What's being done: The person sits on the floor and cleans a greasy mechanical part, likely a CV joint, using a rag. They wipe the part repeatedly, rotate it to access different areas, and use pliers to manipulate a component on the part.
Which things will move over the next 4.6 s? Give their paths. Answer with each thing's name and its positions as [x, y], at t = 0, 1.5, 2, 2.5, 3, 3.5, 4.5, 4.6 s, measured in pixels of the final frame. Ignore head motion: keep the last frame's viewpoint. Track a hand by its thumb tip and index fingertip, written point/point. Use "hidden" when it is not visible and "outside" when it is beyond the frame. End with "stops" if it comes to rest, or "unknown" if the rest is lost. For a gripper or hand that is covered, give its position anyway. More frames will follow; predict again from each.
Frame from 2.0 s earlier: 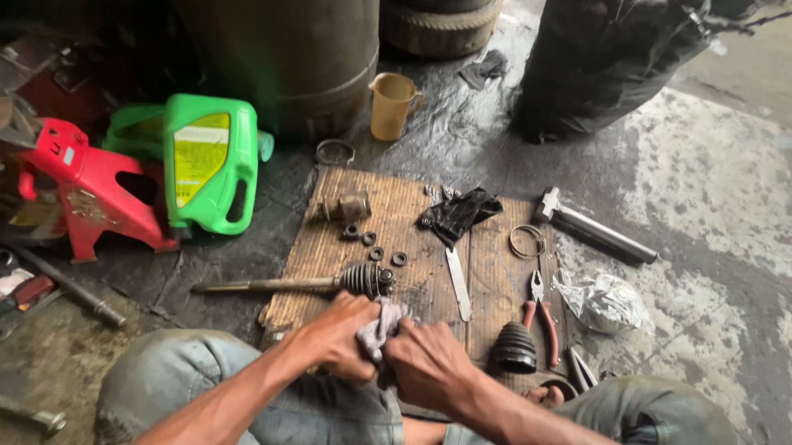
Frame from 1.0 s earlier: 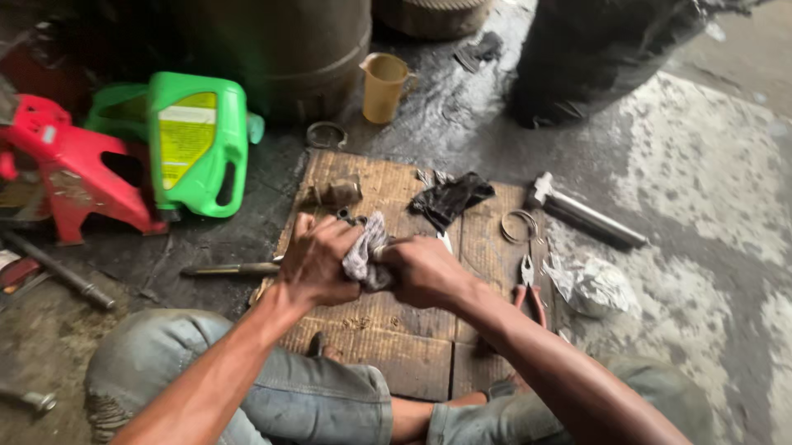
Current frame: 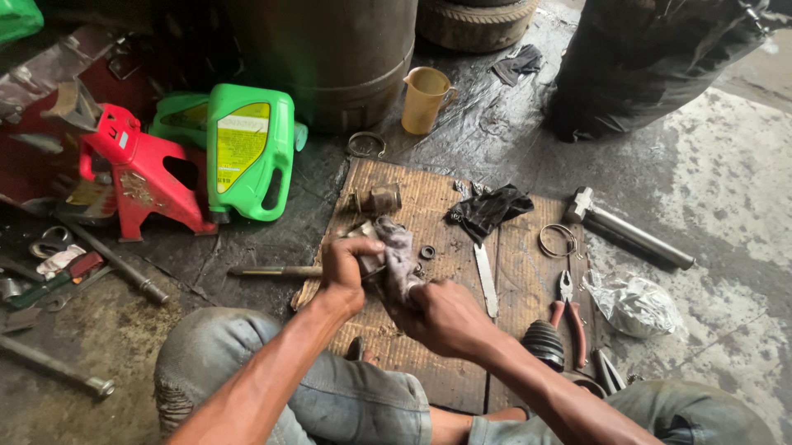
light gray cloth rag: [396, 257] [544, 272] [648, 276] [605, 273] [613, 263] [523, 264] [491, 295] [523, 349]
outer CV joint with splined stub: [369, 251] [359, 213] [525, 245] [552, 243] [523, 249] stops
axle shaft with ribbed boot and joint: [309, 272] [309, 272] [309, 272] [309, 272] [309, 272] [309, 272] [309, 272] [393, 267]
left hand: [375, 245]/[373, 244] [328, 168]/[330, 176] [497, 207]/[516, 220] [523, 228]/[524, 279] [434, 226]/[457, 264] [395, 174]/[443, 187] [420, 268]/[409, 246] [392, 286]/[381, 248]
right hand: [395, 315]/[426, 328] [538, 257]/[531, 249] [595, 244]/[598, 230] [555, 237]/[558, 242] [557, 226]/[566, 229] [501, 232]/[497, 224] [467, 287]/[478, 290] [473, 321]/[477, 311]

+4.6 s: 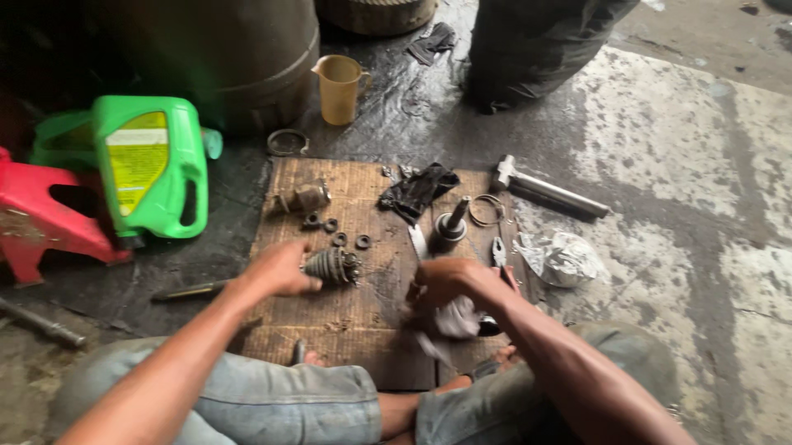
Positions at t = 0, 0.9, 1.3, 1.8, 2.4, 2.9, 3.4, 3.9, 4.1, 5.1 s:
light gray cloth rag: [445, 324] [435, 338] stops
axle shaft with ribbed boot and joint: [316, 265] [280, 223] [297, 229] [304, 249] [319, 248] [334, 254] [325, 248] [322, 250] [322, 249] [331, 254]
black greasy rag: [418, 190] [401, 196] [413, 193] [391, 235] [352, 250] [372, 262] [380, 248] [362, 269] [355, 269] [367, 264]
left hand: [322, 284]/[307, 246] [307, 242]/[302, 205] [341, 264]/[326, 204] [304, 273]/[312, 229] [329, 280]/[335, 246] [338, 268]/[336, 249] [328, 266]/[333, 238] [341, 273]/[338, 239] [344, 273]/[336, 254] [348, 276]/[343, 245]
right hand: [404, 305]/[409, 294] [431, 193]/[433, 197] [433, 170]/[438, 174] [414, 212]/[405, 199] [359, 248]/[346, 228] [368, 240]/[372, 231] [395, 224]/[395, 206] [366, 256]/[352, 235] [371, 265]/[353, 241] [371, 232]/[367, 221]

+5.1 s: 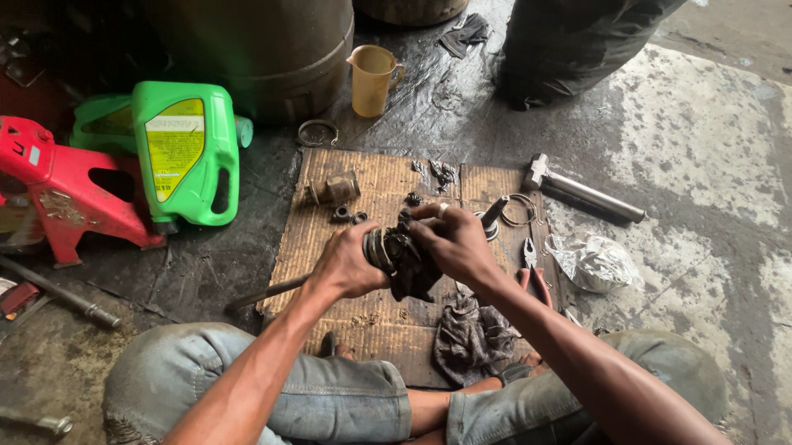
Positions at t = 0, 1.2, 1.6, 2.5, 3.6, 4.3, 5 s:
axle shaft with ribbed boot and joint: [372, 250] [365, 251] [377, 254] [378, 250] [380, 264] [389, 270] [394, 250]
black greasy rag: [412, 262] [381, 250] [400, 251] [439, 235] [405, 271] [425, 275] [433, 262]
left hand: [386, 272]/[381, 240] [380, 273]/[382, 245] [399, 264]/[387, 233] [376, 275]/[382, 235] [390, 284]/[386, 257] [389, 280]/[392, 256] [367, 261]/[390, 216]
right hand: [415, 229]/[410, 217] [393, 257]/[385, 238] [408, 230]/[410, 223] [456, 218]/[439, 210] [422, 266]/[395, 248] [425, 248]/[419, 266] [438, 245]/[425, 256]

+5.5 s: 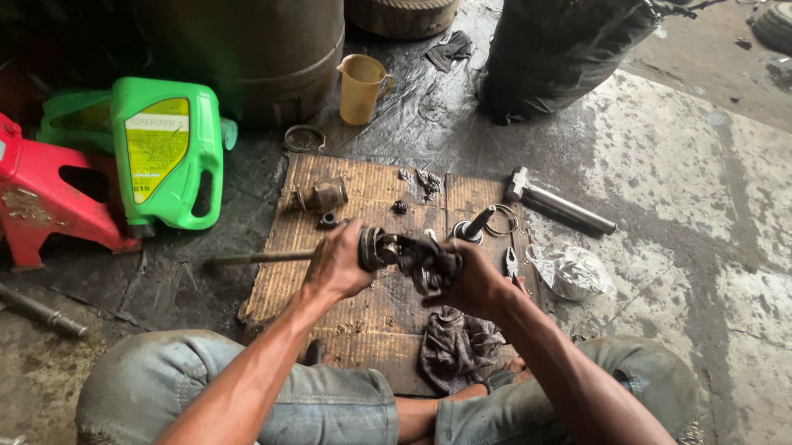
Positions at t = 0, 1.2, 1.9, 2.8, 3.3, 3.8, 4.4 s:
axle shaft with ribbed boot and joint: [365, 250] [353, 252] [359, 252] [369, 279] [365, 282] [370, 254] [368, 273]
black greasy rag: [427, 263] [443, 256] [415, 248] [406, 272] [410, 286] [399, 285] [395, 281]
left hand: [372, 258]/[369, 236] [353, 287]/[367, 241] [373, 274]/[365, 235] [367, 297]/[370, 259] [353, 314]/[373, 263] [389, 274]/[380, 230] [354, 307]/[377, 265]
right hand: [441, 250]/[430, 265] [451, 249]/[443, 238] [429, 254]/[422, 245] [432, 296]/[405, 284] [419, 270]/[406, 270] [397, 322]/[390, 299] [418, 290]/[418, 296]

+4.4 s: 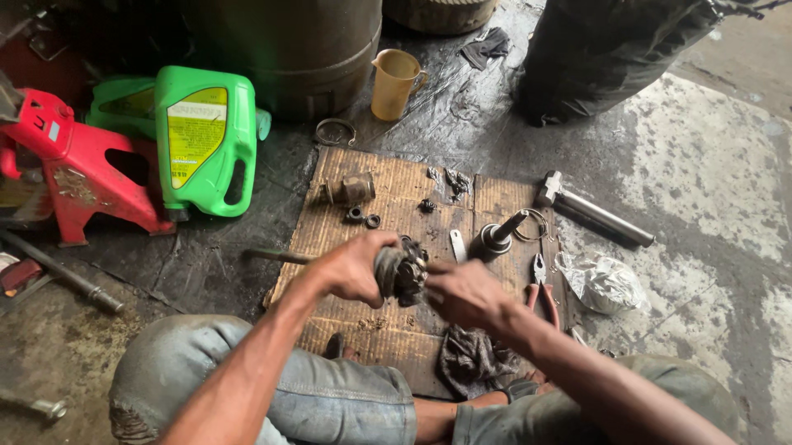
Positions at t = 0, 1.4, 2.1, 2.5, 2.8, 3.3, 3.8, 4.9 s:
axle shaft with ribbed boot and joint: [386, 271] [389, 237] [393, 250] [385, 243] [342, 214] [351, 225] [363, 223] [371, 236]
black greasy rag: [412, 279] [414, 254] [414, 275] [425, 251] [408, 241] [397, 245] [398, 260] [431, 272]
left hand: [371, 304]/[396, 263] [389, 258]/[372, 201] [381, 274]/[388, 223] [375, 263]/[383, 215] [353, 237]/[342, 205] [363, 257]/[358, 216] [372, 252]/[367, 208] [355, 267]/[363, 203]
right hand: [435, 290]/[435, 296] [423, 284]/[422, 262] [432, 299]/[426, 281] [444, 307]/[427, 283] [447, 305]/[433, 275] [433, 281]/[415, 254] [411, 301]/[394, 267] [490, 303]/[459, 271]

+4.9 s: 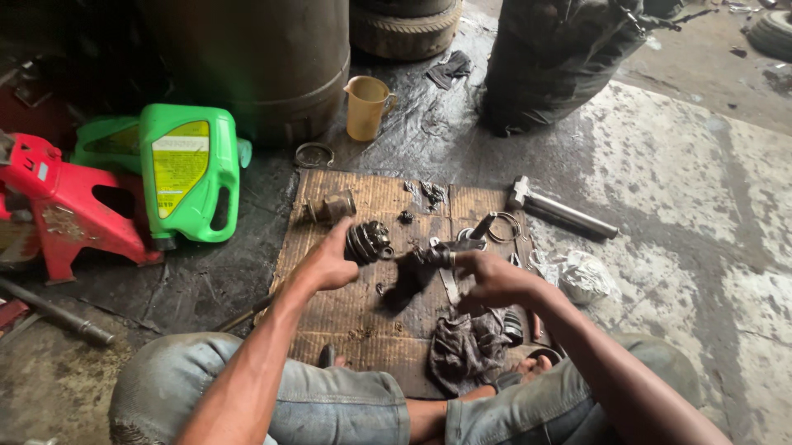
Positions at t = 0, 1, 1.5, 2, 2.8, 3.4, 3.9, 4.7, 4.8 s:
axle shaft with ribbed boot and joint: [356, 245] [358, 264] [352, 280] [358, 290] [361, 282] [362, 273] [354, 255] [354, 294] [355, 297]
black greasy rag: [415, 272] [398, 237] [384, 247] [379, 260] [378, 251] [383, 243] [416, 174] [424, 204] [424, 204]
left hand: [344, 275]/[347, 215] [369, 300]/[371, 249] [359, 301]/[371, 285] [369, 315]/[361, 313] [372, 309]/[377, 290] [373, 300]/[375, 284] [375, 289]/[361, 242] [348, 313]/[351, 258] [351, 313]/[356, 253]
right hand: [472, 295]/[441, 269] [410, 257]/[412, 242] [418, 271]/[396, 229] [391, 282]/[382, 264] [388, 290]/[382, 264] [385, 271]/[384, 236] [427, 175]/[427, 171] [457, 341]/[462, 320] [462, 330]/[460, 326]

